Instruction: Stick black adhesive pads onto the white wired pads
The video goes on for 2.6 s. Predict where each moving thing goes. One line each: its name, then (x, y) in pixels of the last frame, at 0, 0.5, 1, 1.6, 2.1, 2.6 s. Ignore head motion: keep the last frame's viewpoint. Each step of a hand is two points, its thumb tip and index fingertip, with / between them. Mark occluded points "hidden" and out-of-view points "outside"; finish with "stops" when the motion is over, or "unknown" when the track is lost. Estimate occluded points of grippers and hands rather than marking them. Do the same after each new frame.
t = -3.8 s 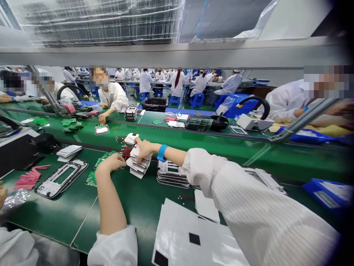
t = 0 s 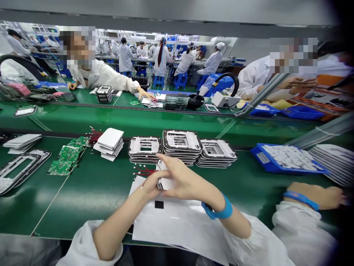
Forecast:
stack of white wired pads: (164, 176) (150, 163) (148, 162) (148, 162) (155, 166) (160, 170)
right hand: (163, 194)/(155, 154) (179, 193)/(177, 180) (178, 187)/(178, 178) (175, 186)/(173, 171) (183, 189)/(182, 183) (182, 200)/(179, 193)

